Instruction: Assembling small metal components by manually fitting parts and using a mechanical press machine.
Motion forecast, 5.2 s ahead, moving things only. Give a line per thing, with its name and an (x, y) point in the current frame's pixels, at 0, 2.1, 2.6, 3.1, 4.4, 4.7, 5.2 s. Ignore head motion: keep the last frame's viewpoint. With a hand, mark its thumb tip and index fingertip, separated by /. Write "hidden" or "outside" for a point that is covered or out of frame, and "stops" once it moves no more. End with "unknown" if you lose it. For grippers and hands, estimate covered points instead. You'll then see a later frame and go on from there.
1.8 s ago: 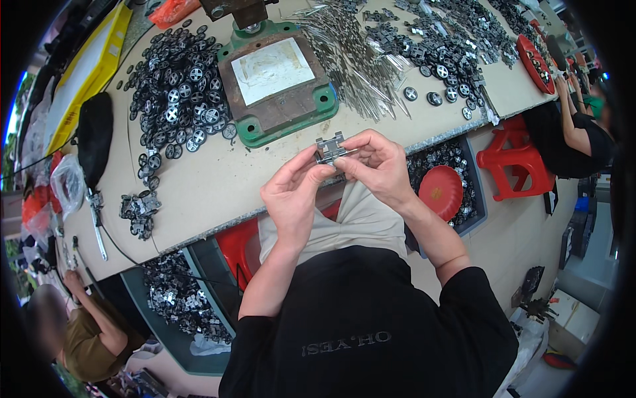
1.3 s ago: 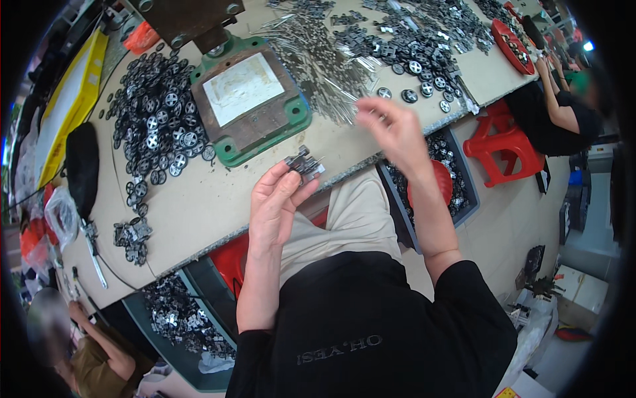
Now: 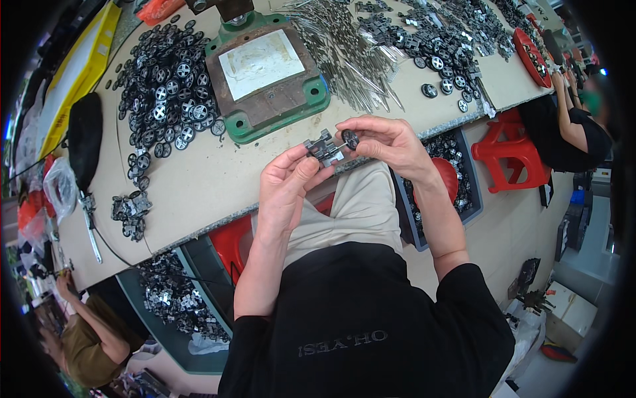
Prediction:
black spoked wheel: (312, 159) (264, 53) (257, 59) (117, 176) hidden hidden hidden
grey metal bracket: (325, 148) (255, 47) (248, 54) (120, 170) hidden hidden hidden
black spoked wheel: (350, 139) (258, 37) (251, 44) (115, 164) hidden hidden hidden
left hand: (309, 160)/(314, 143) (256, 55)/(245, 46) (250, 58)/(240, 49) (121, 177)/(107, 173) (289, 142)/(298, 121) (292, 144)/(302, 123) (297, 146)/(301, 123)

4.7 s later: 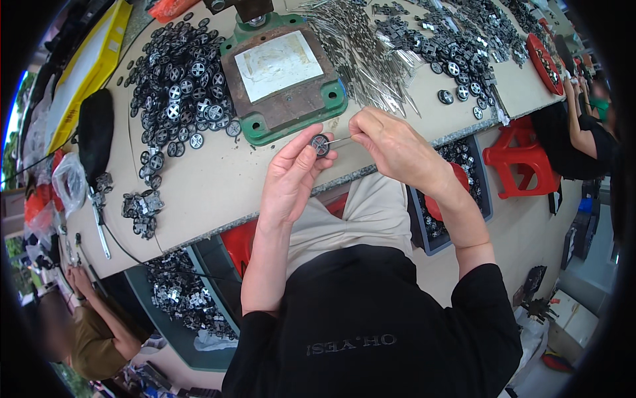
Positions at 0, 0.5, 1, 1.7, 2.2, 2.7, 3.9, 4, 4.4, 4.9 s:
black spoked wheel: (319, 145) (318, 145) (320, 145) (330, 151) (328, 153) hidden (332, 158) (332, 159) (335, 162) (329, 164)
thin metal axle pin: (340, 140) (337, 140) (337, 141) (342, 149) (342, 144) hidden (352, 145) (353, 146) (353, 150) (351, 155)
grey metal bracket: hidden hidden hidden hidden hidden (396, 27) (377, 132) (378, 134) (377, 142) (374, 144)
left hand: (309, 148)/(319, 126) (314, 150)/(318, 126) (320, 151)/(319, 127) (324, 155)/(329, 133) (317, 155)/(325, 135) unknown
right hand: (359, 136)/(363, 132) (366, 136)/(364, 131) (371, 140)/(366, 132) (349, 142)/(343, 138) (427, 67)/(428, 55) (391, 32)/(394, 18) (376, 132)/(367, 123) (376, 133)/(366, 123) (380, 148)/(372, 128) (377, 165)/(362, 120)

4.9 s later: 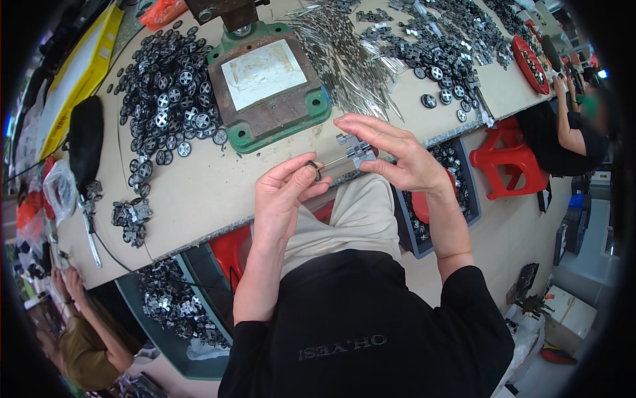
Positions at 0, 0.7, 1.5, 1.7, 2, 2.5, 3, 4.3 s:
black spoked wheel: (313, 170) (313, 170) (322, 178) (320, 173) (323, 173) (325, 173) (321, 172) (328, 169)
thin metal axle pin: (335, 161) (334, 166) (338, 173) (338, 168) (340, 171) (353, 171) hidden hidden
grey metal bracket: (357, 149) (360, 157) (361, 169) (361, 166) (361, 170) (341, 168) (334, 162) (339, 160)
black spoked wheel: (429, 100) (429, 100) (429, 100) (429, 100) (429, 100) (429, 100) (428, 99) (362, 154)
left hand: (308, 170)/(312, 154) (315, 174)/(314, 159) (317, 176)/(319, 161) (320, 176)/(317, 160) (324, 177)/(323, 163) (322, 174)/(328, 158) (313, 170)/(321, 154) (329, 174)/(329, 154)
right hand: (361, 170)/(345, 126) (365, 175)/(346, 139) (363, 181)/(347, 148) (365, 182)/(346, 149) (364, 182)/(347, 151) (362, 183)/(350, 143) (428, 105)/(429, 88) (354, 168)/(348, 160)

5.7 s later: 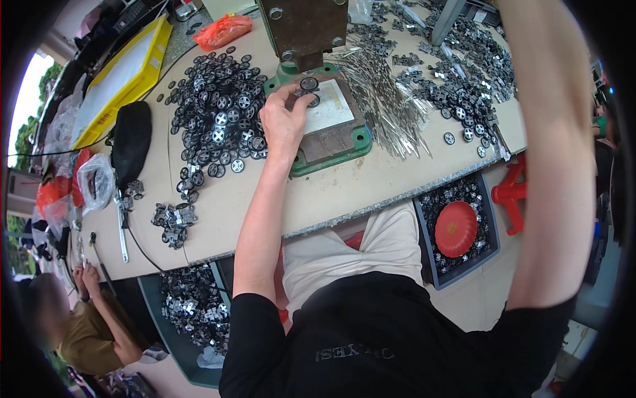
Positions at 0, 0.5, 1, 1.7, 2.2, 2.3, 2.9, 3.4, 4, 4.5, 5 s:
black spoked wheel: (312, 100) (313, 100) (158, 178) hidden hidden hidden hidden hidden hidden hidden hidden
grey metal bracket: (302, 93) (304, 92) (163, 173) (180, 223) hidden hidden hidden hidden hidden hidden hidden
black spoked wheel: (309, 84) (311, 85) (160, 166) hidden hidden hidden hidden hidden hidden hidden hidden
white face mask: hidden hidden hidden hidden (547, 366) (434, 361) (365, 299) (366, 268) (352, 247) (391, 231) hidden
left hand: (301, 101)/(292, 94) (300, 100)/(291, 93) (163, 173)/(152, 170) (183, 206)/(176, 200) (228, 234)/(221, 217) (266, 306)/(263, 262) (269, 265)/(273, 252) (350, 270)/(358, 252) (325, 226)/(342, 214) (357, 222)/(380, 197) (198, 64)/(222, 92)

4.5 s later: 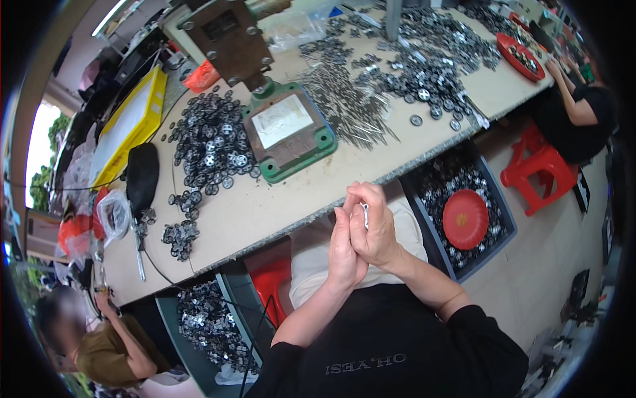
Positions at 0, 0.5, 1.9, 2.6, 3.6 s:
white face mask: (365, 214) hidden (230, 75) (237, 52) (266, 190)
left hand: (327, 209)/(354, 187) (185, 100)/(207, 120) (212, 95)/(208, 90) (224, 52)/(227, 54) (199, 179)/(192, 153)
right hand: (350, 217)/(351, 197) (365, 168)/(371, 146) (363, 172)/(357, 165) (362, 178)/(356, 171) (274, 175)/(262, 165)

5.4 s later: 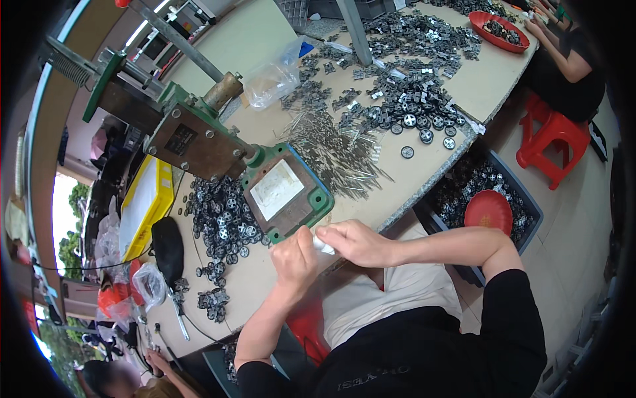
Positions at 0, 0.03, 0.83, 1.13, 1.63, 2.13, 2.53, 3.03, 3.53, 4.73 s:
white face mask: (323, 245) (323, 243) (247, 143) (232, 122) (232, 122) hidden hidden hidden hidden hidden
black spoked wheel: (245, 252) (245, 252) (245, 252) (245, 252) (245, 252) (253, 259) (299, 260) (320, 250) (324, 250) (326, 248)
thin metal axle pin: hidden hidden hidden hidden hidden hidden (362, 188) (322, 244) (324, 247) (337, 240)
left hand: (307, 229)/(311, 246) (305, 228)/(306, 240) (256, 264)/(255, 258) (247, 268)/(242, 261) (246, 258)/(239, 254) (259, 260)/(253, 253) (302, 263)/(302, 250) (314, 252)/(320, 237) (318, 254)/(323, 239) (322, 252)/(325, 236)
right hand: (319, 243)/(330, 248) (318, 235)/(330, 251) (228, 120)/(231, 116) (271, 119)/(271, 113) (355, 175)/(354, 170) (375, 194)/(373, 186) (364, 176)/(366, 176) (328, 243)/(325, 238) (328, 248)/(323, 243) (359, 114)/(348, 106)

